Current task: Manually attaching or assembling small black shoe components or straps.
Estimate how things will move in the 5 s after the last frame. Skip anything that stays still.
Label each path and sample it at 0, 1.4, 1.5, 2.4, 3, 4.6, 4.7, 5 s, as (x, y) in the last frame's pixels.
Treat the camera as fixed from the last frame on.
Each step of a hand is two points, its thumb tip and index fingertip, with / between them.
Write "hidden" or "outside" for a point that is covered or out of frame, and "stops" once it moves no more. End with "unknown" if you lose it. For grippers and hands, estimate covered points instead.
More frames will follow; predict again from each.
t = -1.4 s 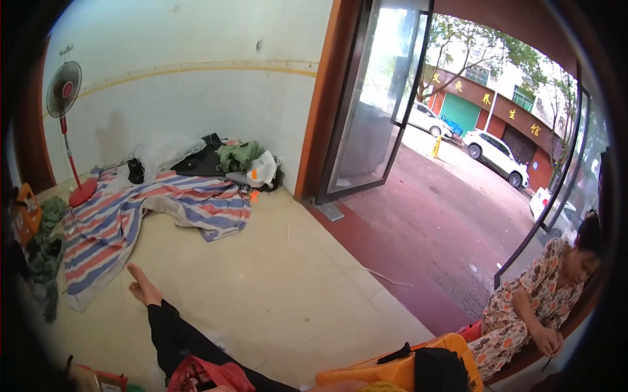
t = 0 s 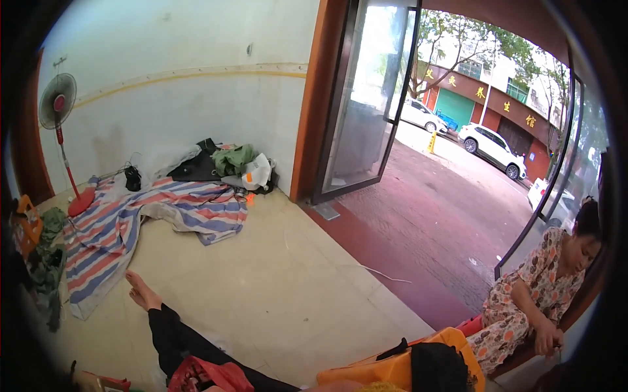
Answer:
left hand: (134, 284)/(127, 275) outside outside outside outside outside outside outside

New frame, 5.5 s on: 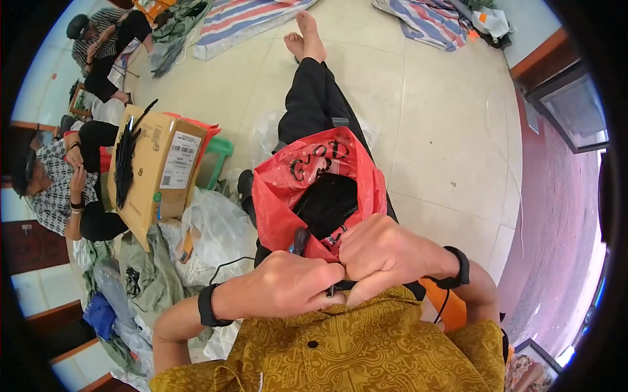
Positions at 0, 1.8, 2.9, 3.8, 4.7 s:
black shoe strap with small buckle: (343, 285) (342, 228) (345, 228) (346, 221) (340, 211)
left hand: (338, 300)/(335, 278) (324, 234)/(332, 200) (325, 234)/(339, 211) (330, 225)/(338, 204) (326, 216)/(328, 196)
right hand: (350, 303)/(374, 273) (350, 253)/(362, 236) (365, 250)/(373, 236) (359, 246)/(369, 234) (350, 226)/(348, 221)

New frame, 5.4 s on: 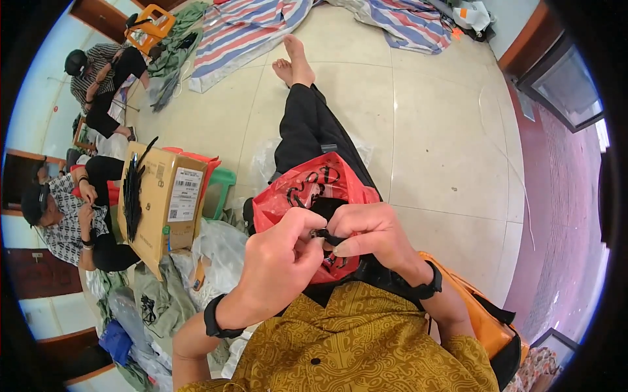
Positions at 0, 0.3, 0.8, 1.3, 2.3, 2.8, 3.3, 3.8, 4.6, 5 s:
black shoe strap with small buckle: (330, 238) (329, 240) (324, 258) (315, 266) (310, 268) (306, 263) (307, 262) (311, 256) (314, 251) (318, 230)
left hand: (315, 240)/(317, 223) (316, 242)/(319, 226) (316, 255)/(316, 229) (311, 273)/(315, 239) (307, 270)/(312, 256) (300, 268)/(302, 247) (305, 265)/(304, 239) (302, 260)/(306, 236) (310, 256)/(309, 228) (314, 245)/(311, 216)
right hand: (339, 254)/(342, 246) (336, 258)/(343, 248) (331, 263)/(330, 248) (320, 267)/(321, 254) (322, 267)/(322, 262) (319, 265)/(318, 258) (320, 264)/(318, 254) (323, 257)/(315, 249) (324, 249)/(318, 237) (327, 232)/(322, 222)

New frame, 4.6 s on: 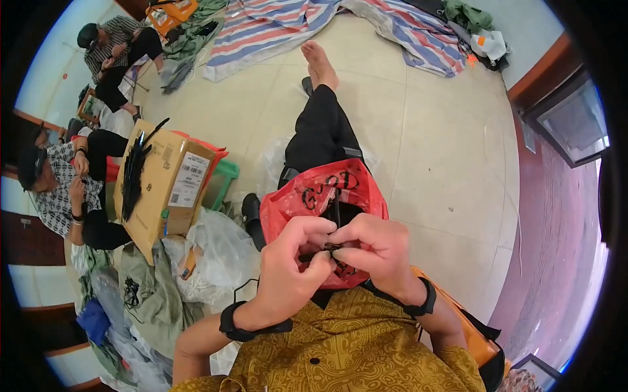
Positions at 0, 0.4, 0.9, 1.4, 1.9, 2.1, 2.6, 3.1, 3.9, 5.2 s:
black shoe strap with small buckle: (331, 250) (338, 230) (334, 212) (334, 209) (336, 192) (338, 204) (341, 207) (352, 208) (362, 214) (363, 214)
left hand: (325, 254)/(328, 228) (332, 244)/(334, 215) (331, 219)/(336, 196) (332, 217)/(335, 192) (329, 212)/(335, 188) (327, 210)/(334, 189) (327, 214)/(329, 193) (334, 217)/(339, 196) (347, 222)/(349, 204) (350, 217)/(351, 202)
right hand: (341, 249)/(337, 237) (346, 233)/(342, 222) (348, 212)/(342, 201) (327, 226)/(347, 201) (326, 225)/(345, 195) (339, 211)/(350, 195) (357, 205)/(357, 198) (368, 207)/(370, 197) (375, 218)/(366, 210) (377, 219)/(372, 214)

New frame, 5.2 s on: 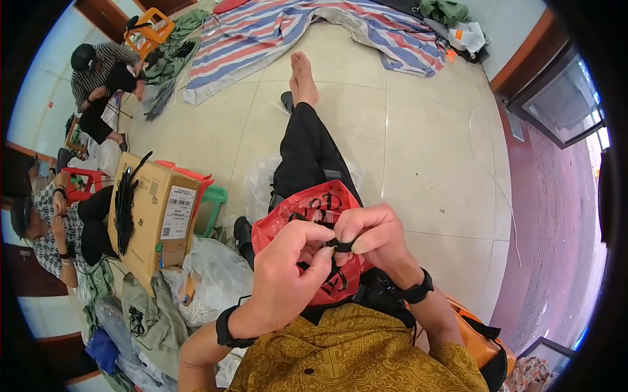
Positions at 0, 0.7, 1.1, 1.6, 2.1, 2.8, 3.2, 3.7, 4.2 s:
right hand: (355, 249)/(349, 245) (354, 250)/(349, 244) (352, 251)/(347, 246) (353, 250)/(348, 246) (353, 250)/(348, 246) (350, 254)/(347, 251) (341, 262)/(344, 255) (349, 259)/(346, 253) (353, 254)/(350, 253)

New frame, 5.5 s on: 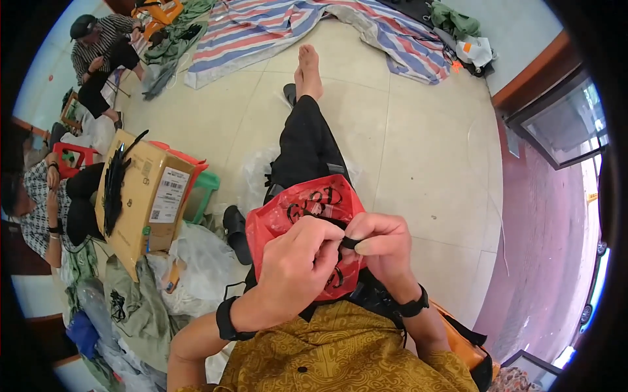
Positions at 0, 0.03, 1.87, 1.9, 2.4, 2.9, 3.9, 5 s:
black shoe strap with small buckle: (348, 243) (351, 243) hidden hidden hidden hidden (321, 232) (333, 288)
left hand: (333, 241)/(338, 236) (333, 241)/(337, 235) (300, 257)/(302, 243) (299, 257)/(301, 242) (365, 245)/(368, 216) (434, 210)/(438, 170) (313, 242)/(309, 229) (327, 286)/(326, 284)
right hand: (359, 247)/(357, 244) (358, 247)/(356, 244) (314, 256)/(318, 249) (313, 258)/(316, 251) (305, 255)/(305, 252) (302, 240)/(304, 234) (333, 233)/(317, 214) (341, 279)/(344, 278)

